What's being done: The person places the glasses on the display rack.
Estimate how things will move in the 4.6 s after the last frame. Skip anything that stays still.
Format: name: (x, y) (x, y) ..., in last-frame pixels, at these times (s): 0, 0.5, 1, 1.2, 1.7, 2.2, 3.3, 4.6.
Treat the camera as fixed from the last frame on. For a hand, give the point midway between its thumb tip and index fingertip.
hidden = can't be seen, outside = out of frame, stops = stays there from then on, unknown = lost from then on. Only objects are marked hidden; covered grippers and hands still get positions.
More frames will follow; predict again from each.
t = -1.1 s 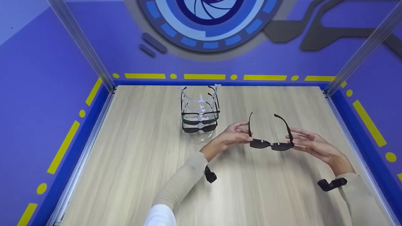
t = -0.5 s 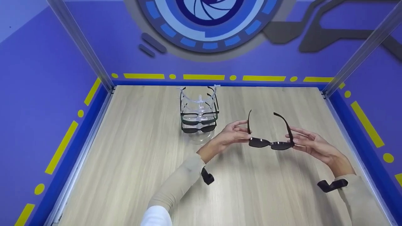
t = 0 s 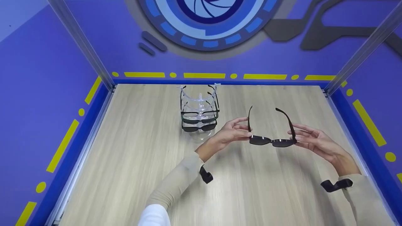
black sunglasses: (273, 141) (272, 139) (269, 138) (268, 137) (263, 134) (257, 128) (244, 120) (230, 115)
left hand: (251, 129) (250, 128) (248, 126) (246, 124) (240, 121) (235, 114) (220, 107) (205, 103)
right hand: (296, 134) (296, 133) (295, 132) (294, 131) (289, 127) (283, 122) (271, 112) (256, 106)

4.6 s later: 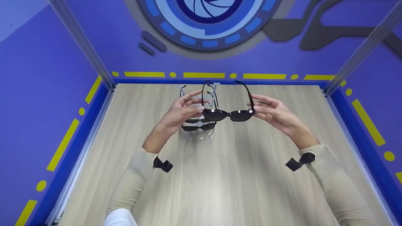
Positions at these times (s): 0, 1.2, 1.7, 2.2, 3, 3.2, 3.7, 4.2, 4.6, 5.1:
black sunglasses: (229, 114) (213, 111) (208, 110) (206, 107) (202, 103) stops
left hand: (204, 103) (189, 101) (185, 100) (183, 98) (180, 96) stops
right hand: (255, 105) (239, 103) (234, 101) (232, 98) (226, 95) stops

